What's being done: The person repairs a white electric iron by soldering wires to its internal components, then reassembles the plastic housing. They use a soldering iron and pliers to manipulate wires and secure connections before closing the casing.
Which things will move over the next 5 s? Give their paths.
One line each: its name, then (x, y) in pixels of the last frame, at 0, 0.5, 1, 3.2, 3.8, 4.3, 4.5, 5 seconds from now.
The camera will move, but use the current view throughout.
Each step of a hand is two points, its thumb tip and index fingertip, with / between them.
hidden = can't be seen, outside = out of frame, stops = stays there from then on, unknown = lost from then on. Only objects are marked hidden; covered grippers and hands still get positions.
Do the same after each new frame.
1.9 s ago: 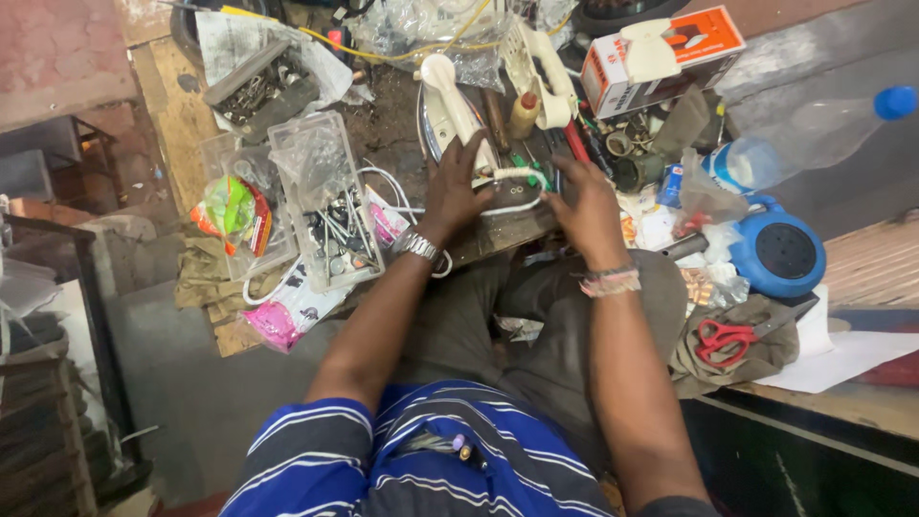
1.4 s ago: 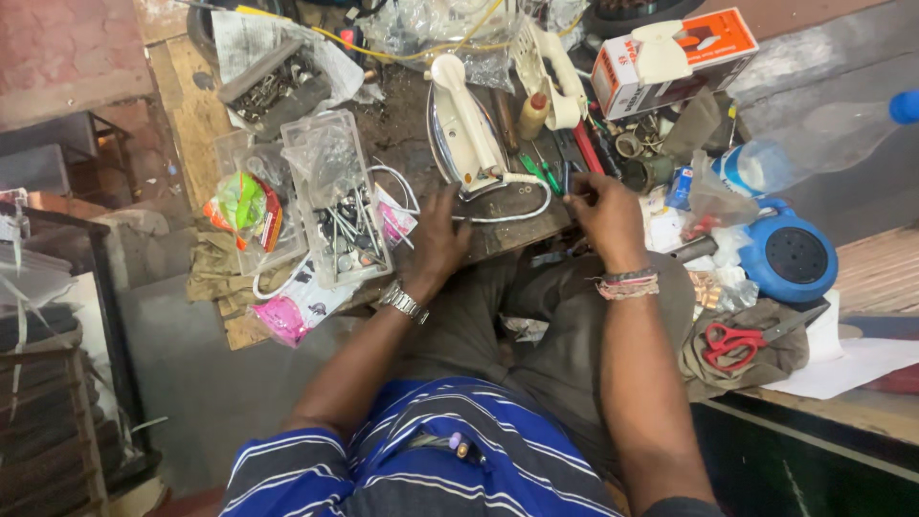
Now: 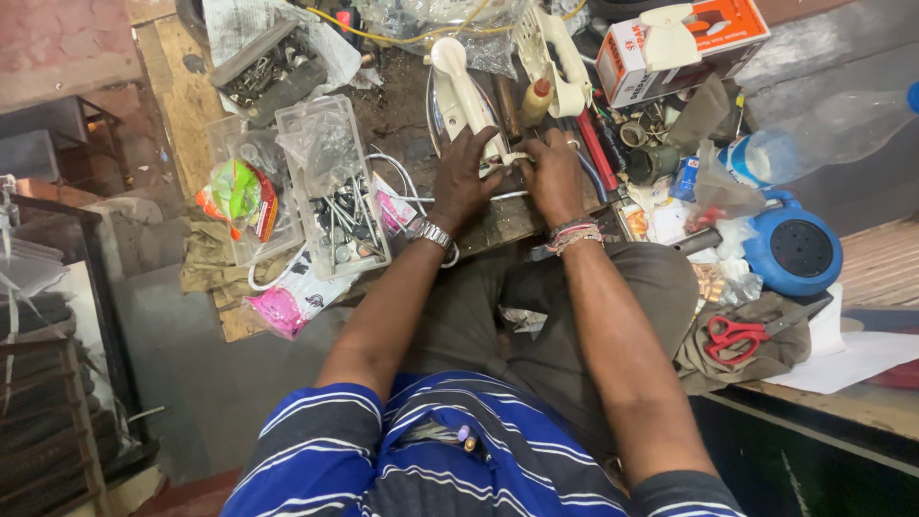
white electric iron: (462, 108) (465, 108) (471, 108) (484, 109) stops
crumpled clear plastic bag: (438, 24) (438, 24) (438, 24) hidden outside (340, 23) outside (429, 59)
right hand: (519, 163)/(518, 150) (520, 164)/(520, 148) (620, 110)/(625, 97) (554, 181)/(554, 159) (617, 169)/(622, 160) (681, 114)/(690, 111) (683, 99)/(696, 91) (656, 62)/(698, 39)

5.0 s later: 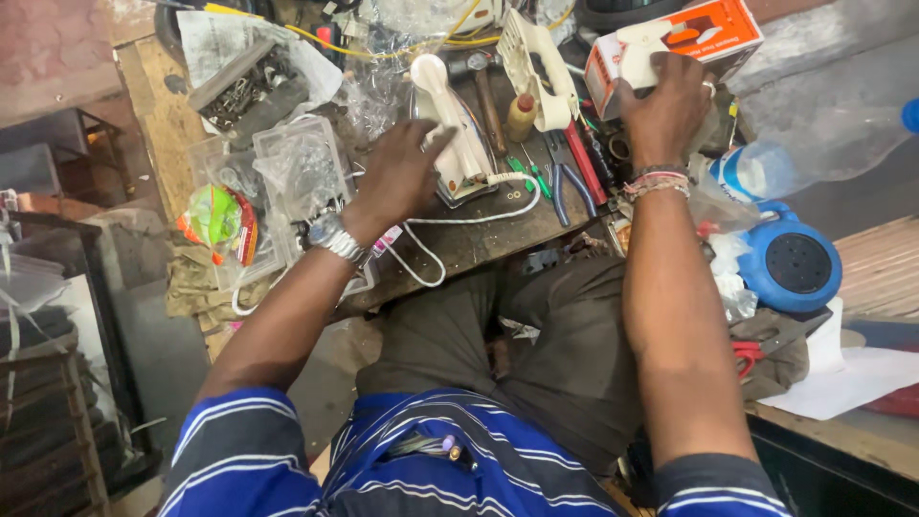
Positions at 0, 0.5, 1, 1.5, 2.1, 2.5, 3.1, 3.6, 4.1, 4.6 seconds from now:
white electric iron: (451, 132) (445, 137) (456, 145) (469, 159) (466, 172) (468, 175) (465, 170) (453, 155) (442, 133) (447, 135)
cream plastic rear cover: (642, 53) (594, 128) (541, 178) (621, 157) (521, 205) stops
clear plastic parts box: (309, 198) (309, 198) (309, 198) (309, 198) (309, 198) (309, 198) (309, 198) (309, 198) (306, 218) (287, 178)
left hand: (427, 171)/(447, 131) (462, 153)/(473, 144) (466, 130)/(482, 122) (468, 131)/(478, 108) (474, 138)/(482, 122) (474, 144)/(487, 125) (472, 140)/(482, 125) (464, 121)/(467, 108) (451, 107)/(444, 89) (453, 106)/(447, 87)
right hand: (621, 80)/(661, 57) (579, 162)/(614, 124) (542, 196)/(548, 163) (614, 192)/(617, 152) (544, 204)/(558, 185) (515, 193)/(518, 162) (515, 158)/(504, 144) (518, 154)/(523, 128) (371, 277)/(391, 251) (333, 223)/(335, 212)

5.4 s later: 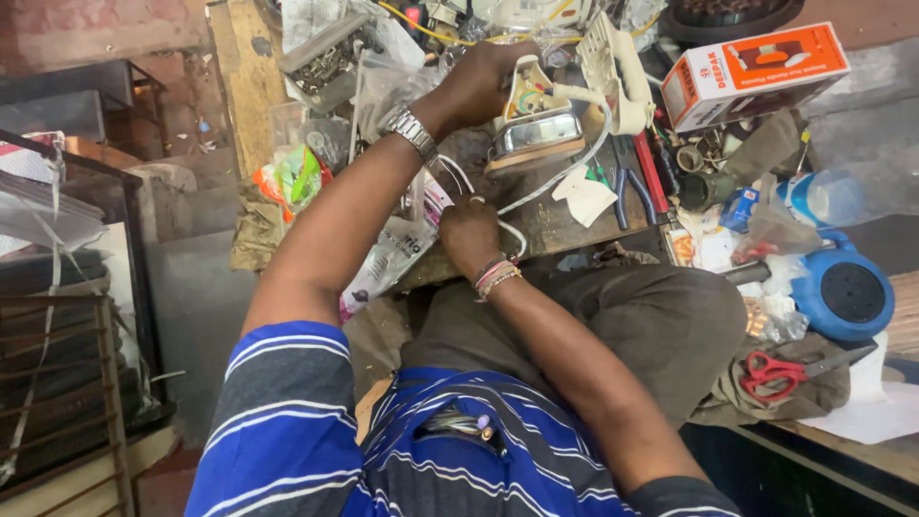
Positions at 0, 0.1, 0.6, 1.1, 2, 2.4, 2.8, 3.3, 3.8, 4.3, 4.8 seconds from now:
white electric iron: (534, 115) (536, 120) (541, 126) (554, 139) (555, 147) (547, 160) (543, 141) (522, 133) (527, 129) (533, 127) (534, 113)
cream plastic rear cover: (584, 195) (584, 195) (584, 195) (584, 195) (584, 195) (584, 195) (584, 195) (571, 194) (578, 183) (634, 74) (586, 57)
left hand: (541, 92)/(531, 75) (539, 92)/(533, 73) (545, 102)/(542, 84) (548, 110)/(553, 93) (550, 121)/(562, 102) (580, 131)/(569, 127) (573, 99)/(571, 104) (537, 81)/(520, 84) (542, 79)/(521, 86) (552, 77)/(542, 87) (537, 17)/(545, 51)
right hand: (452, 227)/(453, 214) (465, 229)/(467, 220) (559, 269)/(561, 248) (621, 191)/(631, 161) (628, 131)/(595, 120) (614, 124)/(589, 114) (627, 100)/(649, 60) (571, 221)/(588, 192) (586, 217)/(595, 180) (695, 91)/(663, 75) (632, 71)/(610, 57)

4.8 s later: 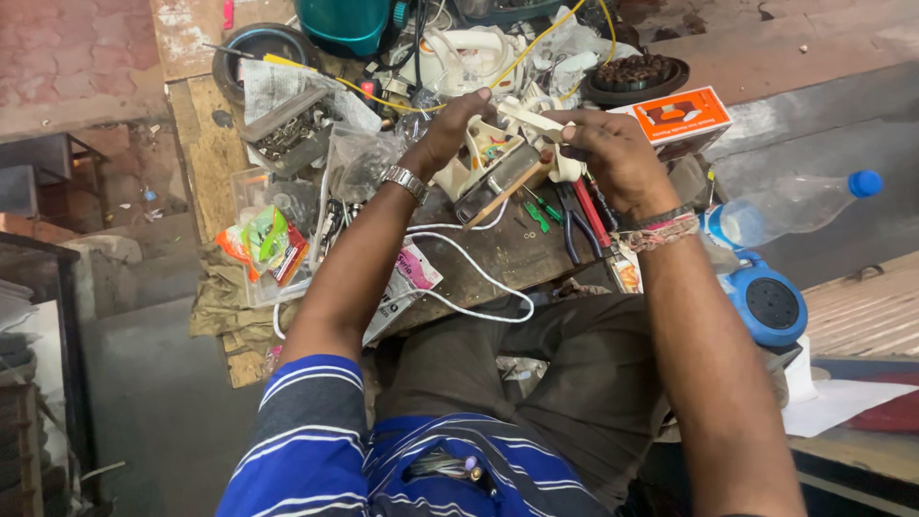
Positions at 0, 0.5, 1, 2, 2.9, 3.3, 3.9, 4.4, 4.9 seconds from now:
white electric iron: (488, 169) (492, 172) (485, 180) (485, 183) (475, 186) (454, 193) (467, 191) stops
cream plastic rear cover: (533, 122) (521, 131) (510, 146) (504, 147) (472, 167) (452, 178) (470, 181) stops
left hand: (485, 93)/(492, 120) (488, 87)/(503, 121) (488, 93)/(506, 125) (483, 97)/(505, 126) (466, 160)/(468, 131) (451, 165)/(474, 141) (470, 172)/(486, 147) stops
right hand: (568, 132)/(549, 122) (554, 146)/(538, 128) (521, 192)/(515, 151) (514, 192)/(512, 154) (488, 210)/(503, 174) (497, 189)/(489, 167) (485, 228)/(489, 199) (495, 225)/(493, 205) (497, 224)/(499, 206)

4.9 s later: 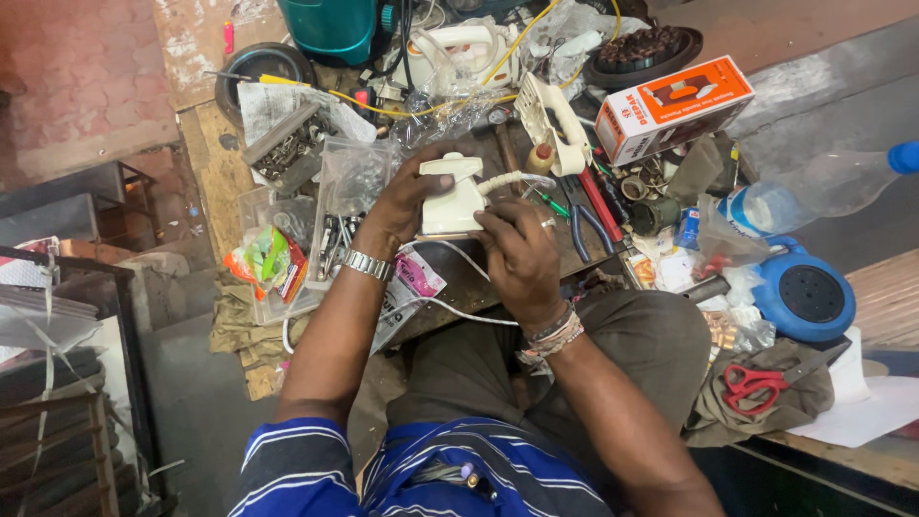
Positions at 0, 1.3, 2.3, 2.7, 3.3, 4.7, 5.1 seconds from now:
white electric iron: (452, 204) (448, 212) (484, 216) (492, 206) (492, 204) (489, 222) (483, 208)
cream plastic rear cover: (451, 194) (447, 203) (495, 234) (503, 216) (499, 208) (499, 238) (490, 218)
left hand: (449, 184)/(467, 152) (446, 191)/(459, 160) (488, 241)/(500, 181) (501, 225)/(504, 165) (493, 216)/(494, 158) (501, 250)/(511, 189) (496, 227)/(505, 173)
right hand: (481, 231)/(479, 213) (480, 245)/(474, 220) (511, 277)/(509, 234) (511, 261)/(513, 215) (586, 219)/(585, 208) (513, 276)/(516, 249) (513, 261)/(520, 227)

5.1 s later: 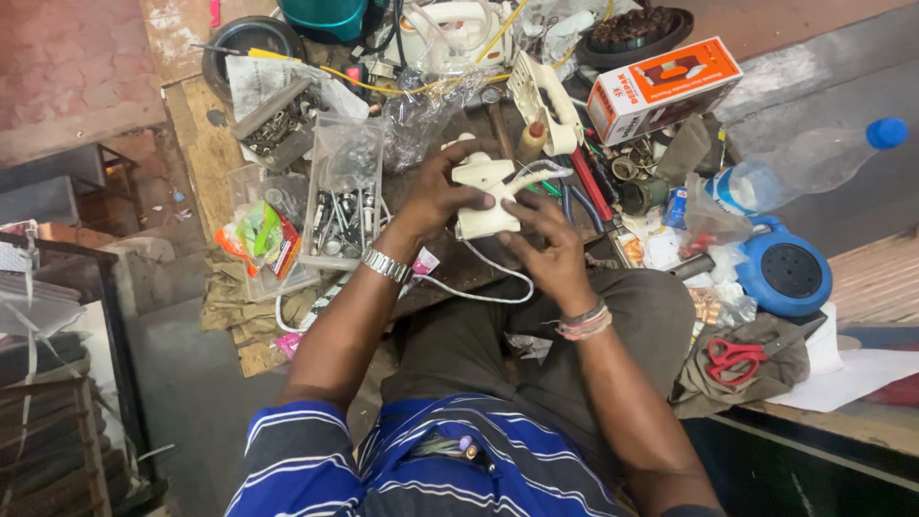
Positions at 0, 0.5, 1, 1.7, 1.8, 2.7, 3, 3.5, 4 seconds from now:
white electric iron: (477, 187) (474, 191) (475, 197) (473, 168) (478, 164) (473, 169) (477, 171) (477, 166) (506, 140)
cream plastic rear cover: (484, 197) (480, 206) (481, 212) (473, 172) (477, 172) (503, 224) (504, 227) (500, 222) (527, 197)
left hand: (489, 205)/(499, 152) (481, 212)/(498, 155) (481, 221)/(501, 166) (474, 176)/(480, 114) (478, 178)/(490, 108) (505, 235)/(500, 166) (503, 242)/(496, 173) (501, 236)/(504, 179) (520, 218)/(524, 173)
right hand: (507, 239)/(514, 205) (523, 198)/(519, 176) (525, 201)/(525, 190) (516, 209)/(551, 152) (518, 205)/(558, 153) (544, 278)/(578, 239) (521, 248)/(525, 217) (510, 228)/(511, 204) (627, 329)/(644, 314)

